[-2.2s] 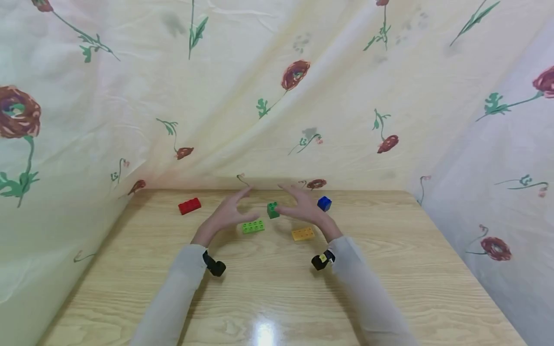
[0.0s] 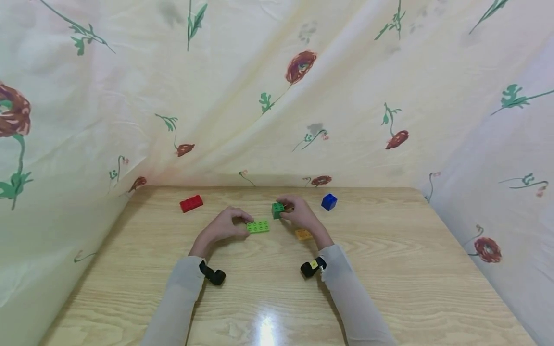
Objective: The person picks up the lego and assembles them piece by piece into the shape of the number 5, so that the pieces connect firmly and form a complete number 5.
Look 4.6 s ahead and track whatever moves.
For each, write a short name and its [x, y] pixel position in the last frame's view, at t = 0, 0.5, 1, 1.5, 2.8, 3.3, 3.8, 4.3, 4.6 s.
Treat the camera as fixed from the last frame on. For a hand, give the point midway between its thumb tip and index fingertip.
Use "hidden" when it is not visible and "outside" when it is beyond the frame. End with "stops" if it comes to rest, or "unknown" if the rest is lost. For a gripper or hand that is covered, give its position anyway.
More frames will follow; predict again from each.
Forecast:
green square lego brick: [278, 210] [278, 210] [278, 210] [278, 208] [271, 211] [272, 213] [272, 217] stops
right hand: [287, 207] [288, 207] [287, 207] [288, 205] [281, 208] [282, 212] [281, 216] stops

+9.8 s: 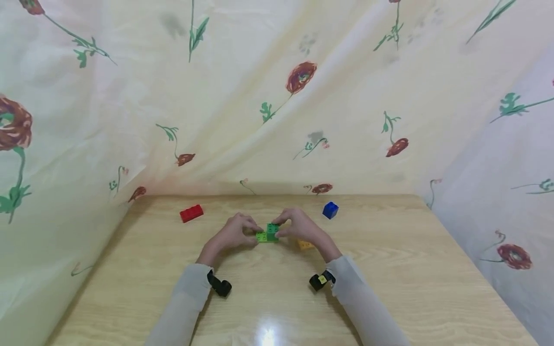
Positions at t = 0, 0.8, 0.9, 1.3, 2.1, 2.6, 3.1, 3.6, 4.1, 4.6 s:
yellow flat lego plate: [306, 245] [306, 245] [306, 245] [306, 245] [306, 245] [306, 245] [306, 245] [309, 243] [306, 241] [300, 234]
right hand: [282, 229] [283, 231] [283, 231] [283, 230] [282, 229] [298, 226] [316, 237] [322, 243] [322, 243] [315, 236]

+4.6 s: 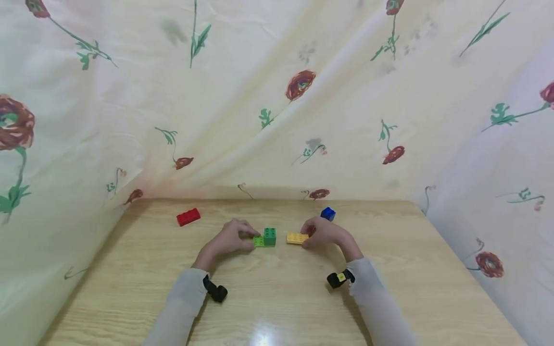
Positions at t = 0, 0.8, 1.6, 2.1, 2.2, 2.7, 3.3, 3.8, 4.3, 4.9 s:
yellow flat lego plate: [298, 238] [279, 215] [273, 214] [269, 218] [268, 218] [264, 223] [264, 228] stops
right hand: [312, 241] [293, 220] [285, 219] [283, 222] [282, 223] [278, 226] stops

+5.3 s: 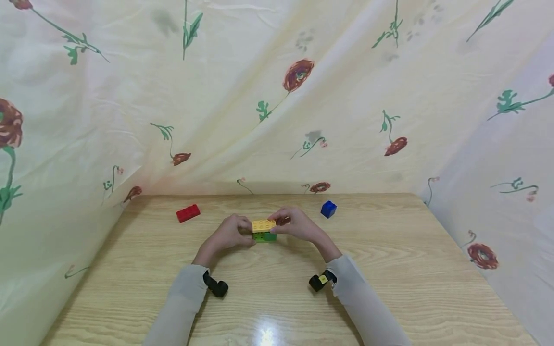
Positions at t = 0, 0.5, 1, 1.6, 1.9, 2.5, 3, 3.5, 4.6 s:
right hand: [278, 226] [279, 226] [278, 227] [278, 228] [278, 229] [278, 229] [278, 230] [278, 229] [319, 201]

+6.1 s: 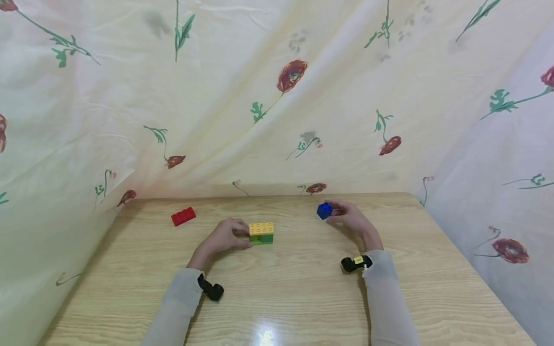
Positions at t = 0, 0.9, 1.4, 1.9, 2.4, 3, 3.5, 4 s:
blue square lego brick: [324, 210] [323, 215] [309, 206] [267, 214] [258, 220] stops
right hand: [336, 211] [334, 215] [320, 208] [280, 215] [269, 222] stops

